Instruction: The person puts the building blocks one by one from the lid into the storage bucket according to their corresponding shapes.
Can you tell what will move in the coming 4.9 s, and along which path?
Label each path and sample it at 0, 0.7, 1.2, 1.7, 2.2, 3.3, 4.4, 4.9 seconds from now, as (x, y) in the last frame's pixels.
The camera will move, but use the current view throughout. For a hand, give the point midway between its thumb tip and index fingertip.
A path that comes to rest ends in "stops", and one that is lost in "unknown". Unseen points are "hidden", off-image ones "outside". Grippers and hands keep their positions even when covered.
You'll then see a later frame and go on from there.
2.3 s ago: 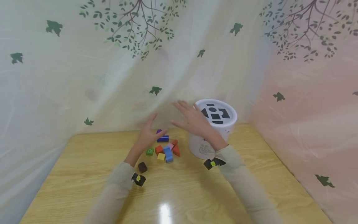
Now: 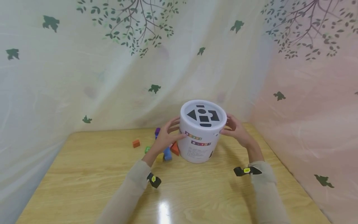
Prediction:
light blue arch block: (168, 154) (168, 154) (168, 154) (168, 154) (168, 152) (168, 152) (167, 117) (179, 103)
left hand: (184, 125) (170, 134) (168, 147) (170, 150) (170, 151) (168, 151) (162, 116) (175, 103)

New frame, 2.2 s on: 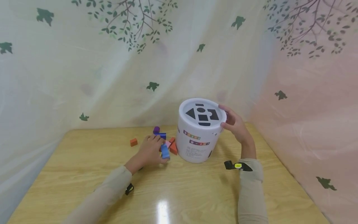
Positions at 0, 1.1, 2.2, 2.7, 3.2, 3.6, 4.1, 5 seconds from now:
light blue arch block: (165, 152) (165, 151) (163, 115) (176, 100) (197, 98) (209, 101) (218, 105) (217, 111)
left hand: (168, 151) (166, 151) (160, 115) (173, 101) (193, 98) (205, 101) (214, 104) (214, 110)

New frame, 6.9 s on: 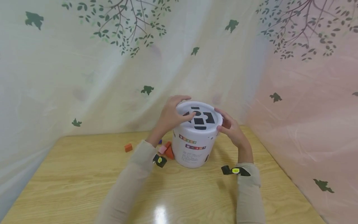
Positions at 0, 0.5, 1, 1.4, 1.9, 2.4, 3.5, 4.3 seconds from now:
yellow cube block: hidden (153, 161) (153, 161) (153, 161) (153, 161) (153, 161) (152, 158) (158, 134)
left hand: (193, 106) (165, 115) (161, 139) (152, 153) (153, 159) (154, 161) (152, 158) (158, 135)

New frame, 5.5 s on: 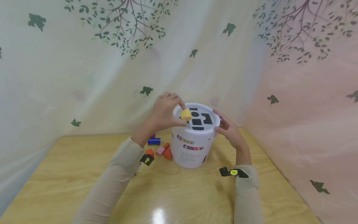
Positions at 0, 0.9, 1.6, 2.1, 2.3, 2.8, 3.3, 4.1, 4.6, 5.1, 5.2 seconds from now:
yellow cube block: (186, 114) (196, 116) (196, 117) (197, 120) (197, 120) hidden hidden hidden hidden hidden hidden
left hand: (186, 115) (196, 115) (198, 117) (198, 120) (198, 120) (198, 117) (185, 114) (160, 129) (152, 145) (150, 151) (150, 152)

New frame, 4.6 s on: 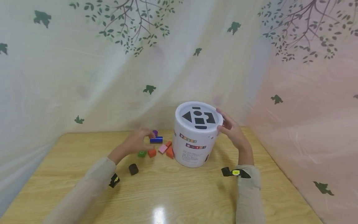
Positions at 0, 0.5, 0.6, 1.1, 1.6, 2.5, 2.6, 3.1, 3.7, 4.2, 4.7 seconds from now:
red-orange cube block: (152, 152) (152, 152) (152, 152) (152, 152) (152, 152) (151, 152) (151, 152) (153, 144) (160, 133) (168, 120) (186, 114)
left hand: (155, 143) (152, 150) (152, 151) (152, 151) (152, 153) (151, 153) (151, 152) (153, 145) (158, 132) (167, 120) (184, 114)

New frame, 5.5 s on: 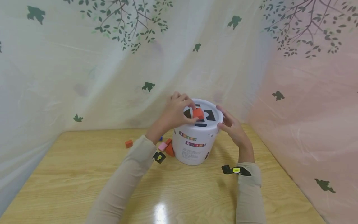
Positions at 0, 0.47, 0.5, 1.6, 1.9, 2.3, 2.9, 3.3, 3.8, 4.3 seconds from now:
left hand: (196, 114) (196, 116) (196, 116) (194, 113) (187, 112) (176, 114) (168, 131) (171, 145) (173, 150) (173, 149)

